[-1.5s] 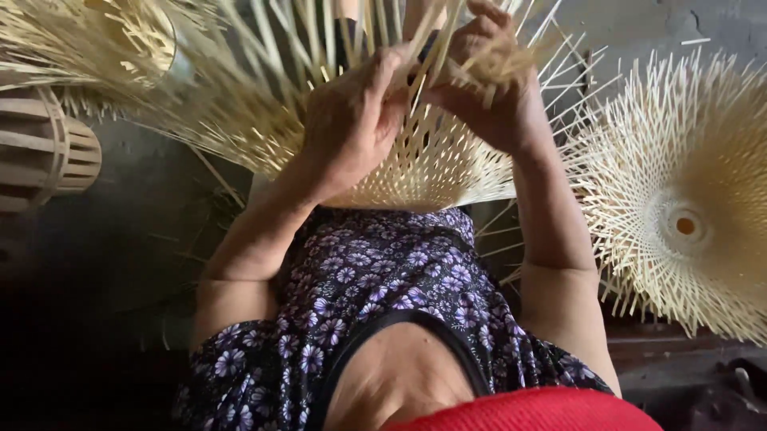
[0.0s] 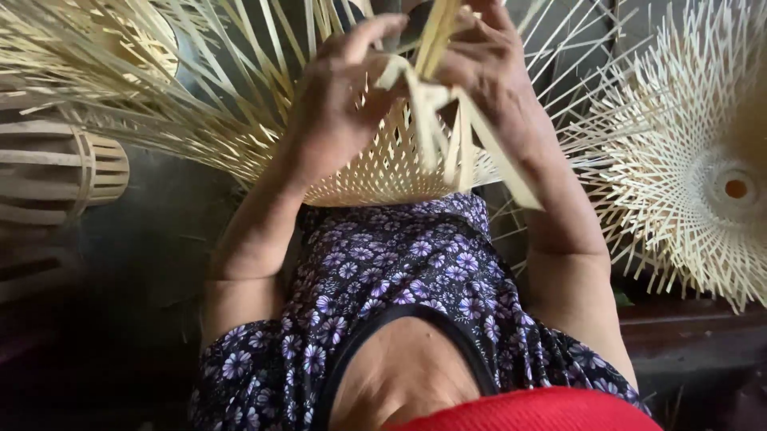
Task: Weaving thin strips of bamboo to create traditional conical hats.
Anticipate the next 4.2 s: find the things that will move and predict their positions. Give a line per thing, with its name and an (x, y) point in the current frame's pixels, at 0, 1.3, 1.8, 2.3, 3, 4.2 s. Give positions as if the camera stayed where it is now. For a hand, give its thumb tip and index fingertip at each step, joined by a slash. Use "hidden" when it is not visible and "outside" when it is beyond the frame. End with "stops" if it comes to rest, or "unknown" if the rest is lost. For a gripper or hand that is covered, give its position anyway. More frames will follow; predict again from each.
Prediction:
partly woven bamboo hat with long loose strips: (383, 150) (359, 159) (354, 162) (397, 160) (401, 159) (384, 147)
left hand: (408, 87)/(396, 33) (387, 80)/(381, 60) (393, 77)/(381, 36) (405, 81)/(398, 74) (412, 88)/(395, 84) (391, 82)/(379, 35)
right hand: (413, 52)/(400, 46) (395, 125)/(387, 127) (373, 161)/(366, 150) (394, 159)/(377, 147) (390, 161)/(388, 146) (413, 104)/(436, 82)

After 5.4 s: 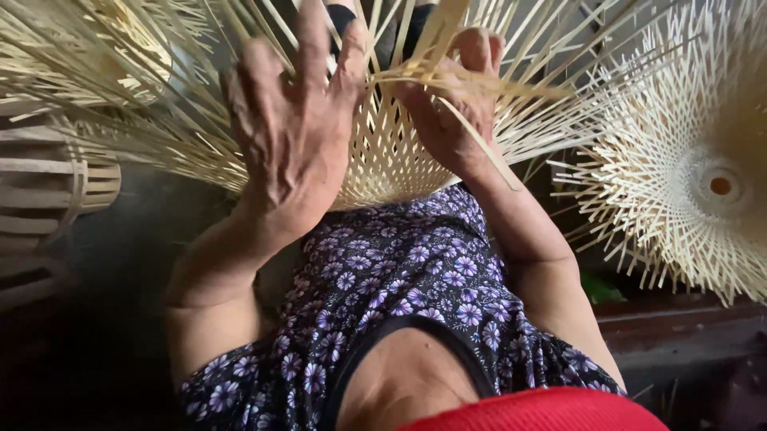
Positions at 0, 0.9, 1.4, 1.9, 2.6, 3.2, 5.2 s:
partly woven bamboo hat with long loose strips: (383, 144) (385, 147) (385, 147) (392, 145) (348, 168) (324, 149) (379, 160)
left hand: (319, 58)/(344, 18) (408, 75)/(411, 84) (395, 87)/(380, 55) (399, 76)/(410, 79) (405, 93)/(391, 60) (351, 52)/outside (410, 95)/(403, 87)
right hand: (393, 85)/(402, 79) (417, 94)/(424, 61) (399, 87)/(415, 73) (428, 61)/(439, 52) (450, 48)/(451, 64) (395, 169)/(404, 101) (430, 54)/(435, 35)

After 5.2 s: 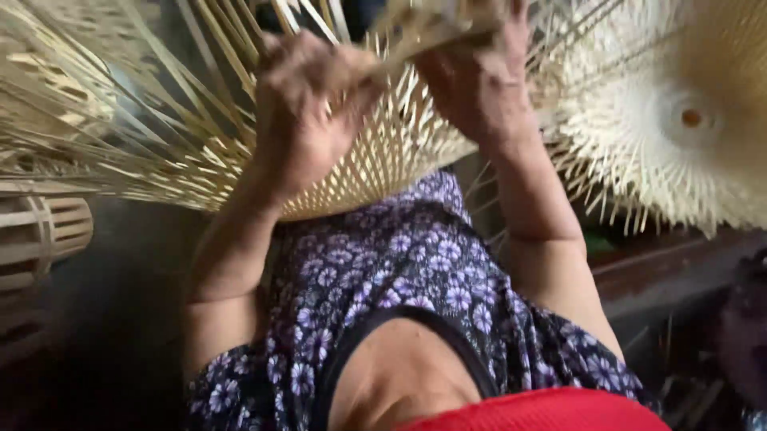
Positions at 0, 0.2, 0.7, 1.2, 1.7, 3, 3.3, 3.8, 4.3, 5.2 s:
partly woven bamboo hat with long loose strips: (366, 150) (353, 152) (345, 151) (343, 158) (309, 164) (348, 147) (367, 146) (407, 140) (365, 138) (363, 133)
left hand: (387, 80)/(380, 72) (377, 93)/(366, 80) (360, 89)/(347, 36) (388, 95)/(374, 70) (390, 105)/(403, 99) (368, 77)/(342, 45) (369, 81)/(376, 61) (411, 94)/(406, 89) (381, 74)/(366, 62) (380, 71)/(362, 62)
right hand: (402, 36)/(405, 15) (409, 65)/(409, 34) (385, 67)/(394, 61) (397, 46)/(407, 10) (386, 44)/outside (371, 74)/(384, 59) (385, 74)/(404, 32) (413, 53)/(398, 19) (419, 24)/(425, 12) (372, 50)/(388, 27)

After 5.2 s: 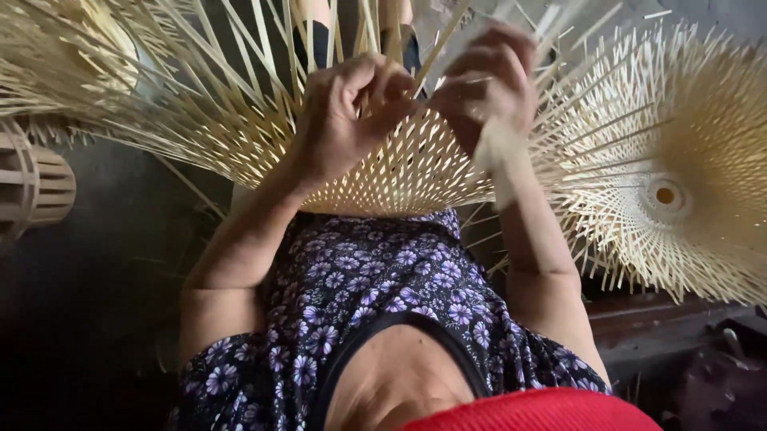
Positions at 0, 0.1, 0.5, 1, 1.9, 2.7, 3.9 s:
partly woven bamboo hat with long loose strips: (389, 156) (381, 157) (394, 154) (403, 159) (408, 159) (401, 158) (409, 159)
left hand: (416, 103)/(400, 92) (419, 103)/(397, 82) (400, 128)/(396, 126) (413, 130)/(421, 134) (403, 109)/(397, 81) (409, 119)/(398, 110) (419, 115)/(407, 110)
right hand: (413, 84)/(431, 66) (411, 84)/(427, 77) (451, 61)/(439, 65) (419, 101)/(443, 63) (458, 65)/(457, 61) (452, 72)/(458, 63) (440, 91)/(456, 72)

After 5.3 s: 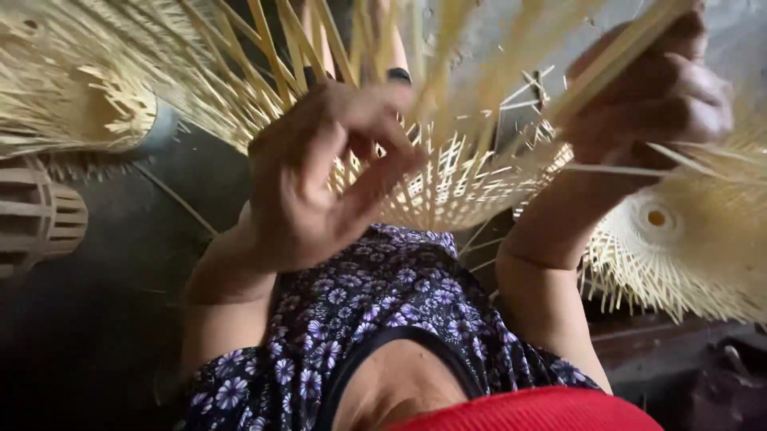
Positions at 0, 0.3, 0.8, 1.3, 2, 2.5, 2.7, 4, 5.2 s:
partly woven bamboo hat with long loose strips: (413, 174) (393, 161) (404, 159) (405, 156) (446, 172) (438, 180) (448, 181) (424, 191) (446, 183)
left hand: (419, 151)/(406, 105) (395, 116)/(389, 100) (410, 124)/(404, 102) (415, 117)/(420, 125) (449, 138)/(460, 126) (444, 150)/(438, 137) (457, 142)/(441, 134) (437, 156)/(405, 150) (435, 149)/(467, 155)
right hand: (533, 62)/(533, 41) (479, 79)/(479, 72) (446, 64)/(456, 69) (450, 91)/(465, 43) (458, 125)/(463, 57) (475, 140)/(478, 91) (520, 141)/(510, 74) (470, 129)/(478, 126) (471, 126)/(488, 106)

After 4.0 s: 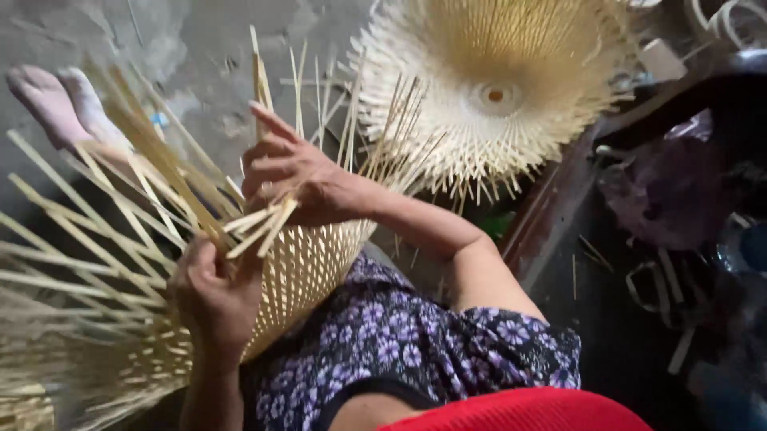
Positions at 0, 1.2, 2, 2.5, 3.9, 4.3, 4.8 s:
partly woven bamboo hat with long loose strips: (270, 281) (277, 263) (276, 258) (270, 273) (273, 272) (273, 277) (279, 265)
left hand: (262, 245)/(233, 263) (249, 246)/(266, 236) (271, 238)/(275, 241) (251, 239)/(247, 233) (264, 250)/(257, 241) (270, 246)/(263, 240) (270, 240)/(270, 238)
right hand: (254, 215)/(253, 211) (258, 208)/(251, 189) (273, 210)/(270, 184) (277, 217)/(251, 185) (265, 208)/(257, 187) (267, 212)/(260, 188) (278, 214)/(252, 187)

